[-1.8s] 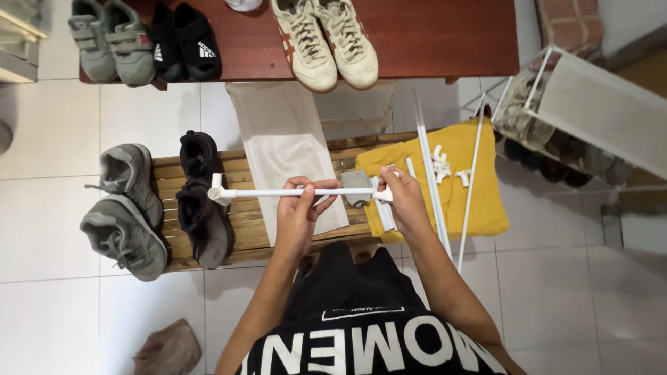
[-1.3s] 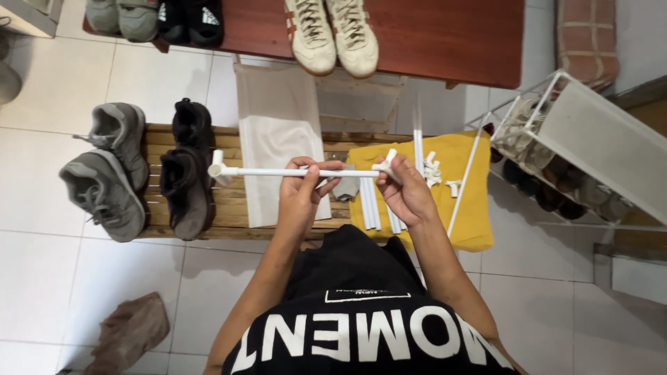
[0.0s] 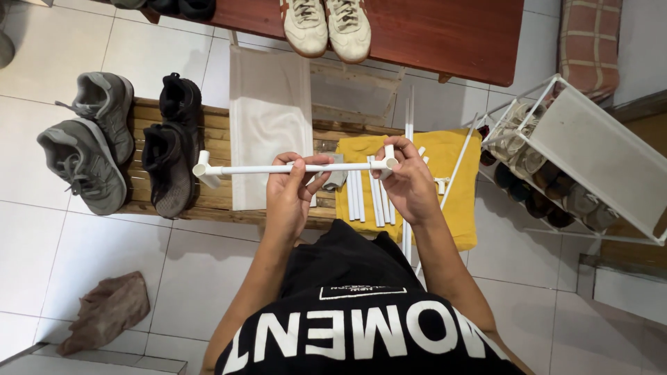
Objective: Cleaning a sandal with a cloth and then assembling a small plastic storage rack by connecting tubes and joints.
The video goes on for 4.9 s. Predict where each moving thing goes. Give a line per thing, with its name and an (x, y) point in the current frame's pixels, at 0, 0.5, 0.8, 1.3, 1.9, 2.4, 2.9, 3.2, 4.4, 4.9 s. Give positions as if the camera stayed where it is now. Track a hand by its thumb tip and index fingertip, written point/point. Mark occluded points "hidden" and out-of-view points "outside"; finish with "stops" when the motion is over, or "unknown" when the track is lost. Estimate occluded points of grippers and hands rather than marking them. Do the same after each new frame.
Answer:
white tube with end joint: (292, 169) (299, 170) (298, 172) (332, 167) (328, 198) (319, 200) (228, 207) (212, 199) (213, 161) (217, 155)
white plastic corner joint: (387, 161) (393, 167) (388, 171) (415, 160) (409, 173) (396, 164) (300, 227) (270, 237) (212, 206) (213, 201)
left hand: (299, 161)/(297, 158) (315, 163)/(311, 161) (328, 168)/(327, 167) (276, 212)/(273, 214) (248, 176)/(259, 207) (230, 189)/(246, 220) (160, 138)/(176, 166) (146, 139)/(159, 140) (169, 328)/(182, 328) (164, 322)/(177, 323)
right hand: (395, 167)/(389, 143) (391, 171)/(384, 148) (386, 173)/(379, 153) (411, 159)/(406, 145) (400, 151)/(398, 168) (382, 146)/(382, 166) (277, 239)/(276, 234) (241, 230)/(244, 228) (207, 183)/(210, 187) (208, 179)/(212, 182)

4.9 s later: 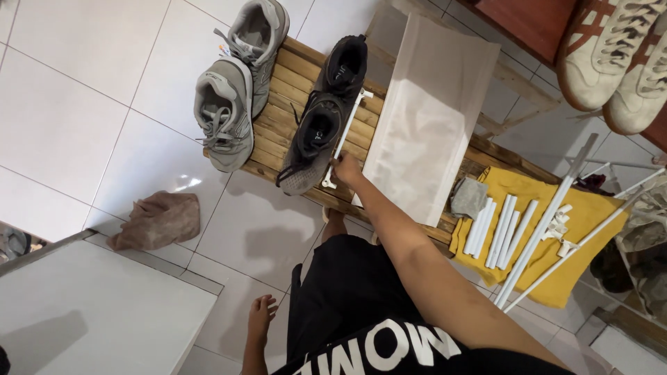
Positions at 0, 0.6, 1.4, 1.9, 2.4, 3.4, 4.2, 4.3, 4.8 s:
white tube with end joint: (347, 133) (366, 147) stops
white plastic corner joint: (328, 182) (343, 186) stops
short white plastic tube: hidden hidden (475, 232) (477, 222) (484, 229) (466, 248) (481, 240) (477, 236) (484, 251)
left hand: (265, 295)/(273, 295) (267, 275)/(273, 276) (305, 242)/(308, 243) (322, 269)/(322, 271) (404, 246)/(398, 244) (392, 262)/(389, 261) (368, 273)/(365, 273) (371, 270)/(367, 270) (490, 241)/(493, 236)
right hand: (330, 158)/(332, 162) (366, 174)/(360, 179) (478, 247)/(473, 243) (467, 234)/(471, 230) (473, 237)/(475, 226) (459, 250)/(464, 245) (470, 248)/(476, 244) (468, 244)/(474, 238) (469, 262)/(468, 248)

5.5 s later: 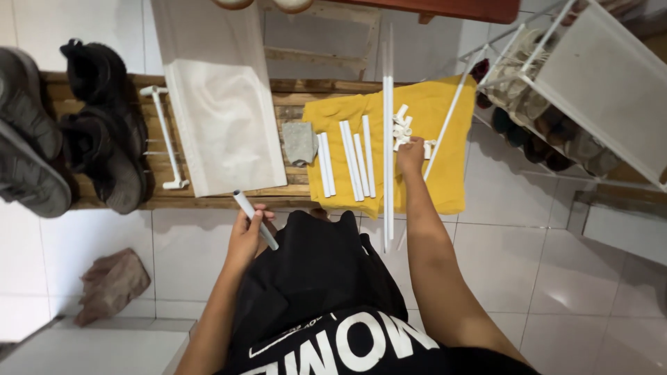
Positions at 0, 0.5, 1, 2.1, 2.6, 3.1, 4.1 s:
white tube with end joint: (167, 138) (167, 138) (167, 138) (149, 120) (150, 125) (118, 104) (106, 143)
white plastic corner joint: (176, 184) (176, 184) (176, 184) (156, 149) (114, 127) (76, 127) (117, 222)
short white plastic tube: (256, 220) (259, 210) (280, 188) (218, 174) (145, 164) (120, 164) (153, 213)
left hand: (259, 211)/(264, 206) (259, 199)/(265, 194) (221, 172)/(219, 172) (147, 124)/(158, 129) (94, 96)/(115, 99) (74, 107)/(85, 110) (52, 90)/(70, 82)
right hand: (406, 143)/(411, 137) (297, 178)/(299, 178) (282, 194)/(284, 191) (220, 191)/(225, 184) (161, 185)/(160, 168) (128, 187)/(121, 169) (176, 213)/(171, 204)

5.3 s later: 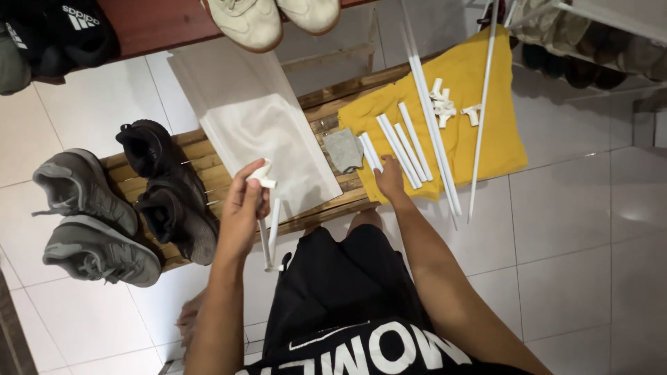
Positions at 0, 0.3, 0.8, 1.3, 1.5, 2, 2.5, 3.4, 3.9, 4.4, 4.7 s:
white tube with end joint: (262, 231) (281, 228) (303, 225) (300, 199) (310, 211) (333, 225) (318, 225) (272, 234) (277, 194) (272, 142) (250, 158)
white plastic corner joint: (270, 267) (281, 262) (308, 256) (305, 231) (317, 245) (338, 268) (325, 274) (266, 268) (222, 270) (182, 210) (168, 208)
short white plastic tube: (274, 229) (293, 225) (328, 222) (342, 197) (366, 222) (393, 260) (386, 265) (326, 258) (279, 259) (229, 233) (214, 255)
short white plastic tube: (373, 153) (377, 155) (397, 152) (394, 158) (392, 169) (395, 189) (404, 189) (378, 205) (392, 174) (395, 154) (359, 179)
left hand: (253, 180)/(259, 161) (284, 177)/(287, 156) (311, 164)/(307, 141) (327, 142)/(316, 132) (344, 138)/(338, 143) (376, 151)/(379, 154) (352, 139)/(361, 144) (347, 173)/(336, 180) (317, 199)/(321, 177) (211, 225)/(194, 184) (178, 205)/(177, 190)
right hand: (374, 169)/(382, 157) (376, 169)/(381, 159) (396, 170)/(400, 159) (396, 177)/(392, 157) (404, 180)/(388, 169) (404, 201)/(392, 182) (411, 206)/(404, 183) (399, 225)/(387, 199) (403, 190)/(397, 166) (404, 155)/(396, 131) (367, 154)/(358, 132)

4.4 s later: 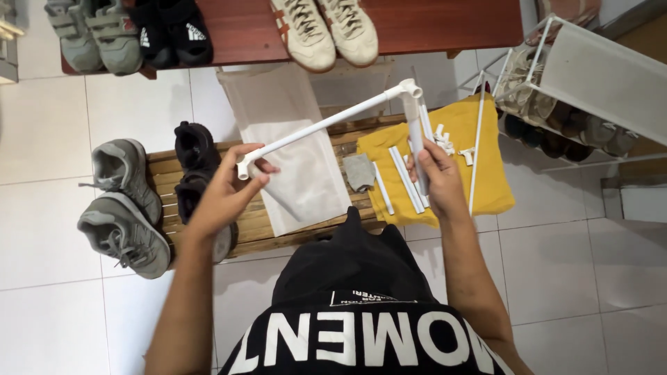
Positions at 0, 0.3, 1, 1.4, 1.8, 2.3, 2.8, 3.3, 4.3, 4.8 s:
white tube with end joint: (325, 124) (302, 139) (280, 184) (246, 187) (210, 188) (195, 190) (190, 189) (183, 191) stops
white plastic corner joint: (245, 167) (224, 169) (224, 215) hidden hidden hidden hidden hidden (192, 240) (192, 240)
short white plastic tube: (275, 195) (256, 218) (251, 236) (244, 245) (238, 240) (231, 234) (230, 235) (229, 229) stops
short white plastic tube: (417, 144) (390, 166) (340, 183) (303, 156) (225, 157) (217, 149) (217, 150) (211, 146) stops
white plastic tube: (417, 167) (417, 167) (417, 167) (417, 167) (417, 167) (417, 167) (417, 167) (417, 167) (417, 162) (403, 163)
left hand: (269, 178)/(263, 144) (240, 166)/(241, 154) (247, 221)/(244, 212) (233, 222)/(237, 227) (214, 223)/(219, 225) (202, 219)/(202, 222) (200, 226)/(186, 223) (217, 220)/(192, 213) (332, 238)/(328, 236) (384, 199)/(373, 194)
right hand: (422, 151)/(415, 135) (393, 148)/(385, 135) (330, 166)/(328, 149) (289, 163)/(291, 137) (301, 188)/(300, 171) (315, 193)/(314, 185) (315, 194)/(313, 188) (328, 191)/(325, 186) (415, 179)/(419, 170) (407, 188)/(402, 176)

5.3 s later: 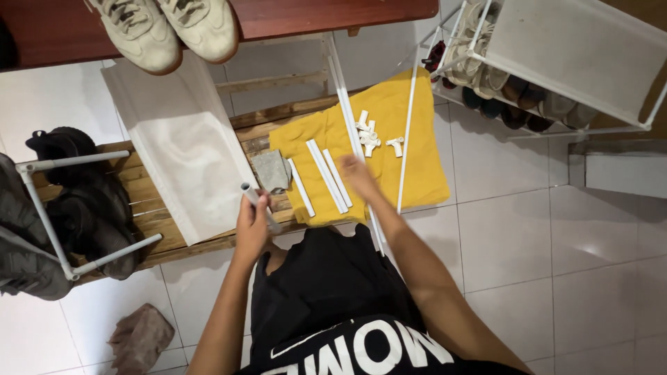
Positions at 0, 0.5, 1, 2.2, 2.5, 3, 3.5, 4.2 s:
white plastic tube: (261, 207) (232, 232) (257, 207) (264, 238) (252, 251) (252, 265) (235, 299) (262, 262)
white plastic corner joint: (370, 145) (368, 146) (374, 147) (317, 170) (310, 184) (310, 192) (315, 201) (365, 153)
left hand: (262, 197)/(267, 194) (250, 234)/(245, 228) (260, 211)/(271, 208) (289, 223)/(291, 212) (285, 226)/(291, 216) (291, 228)/(298, 230) (288, 228)/(299, 243) (301, 230)/(303, 226)
right hand: (339, 166)/(339, 161) (368, 146)/(372, 142) (380, 148)/(384, 142) (323, 162)/(320, 158) (309, 184)/(297, 173) (298, 177)/(300, 188) (299, 181)/(302, 193) (346, 138)/(345, 138)

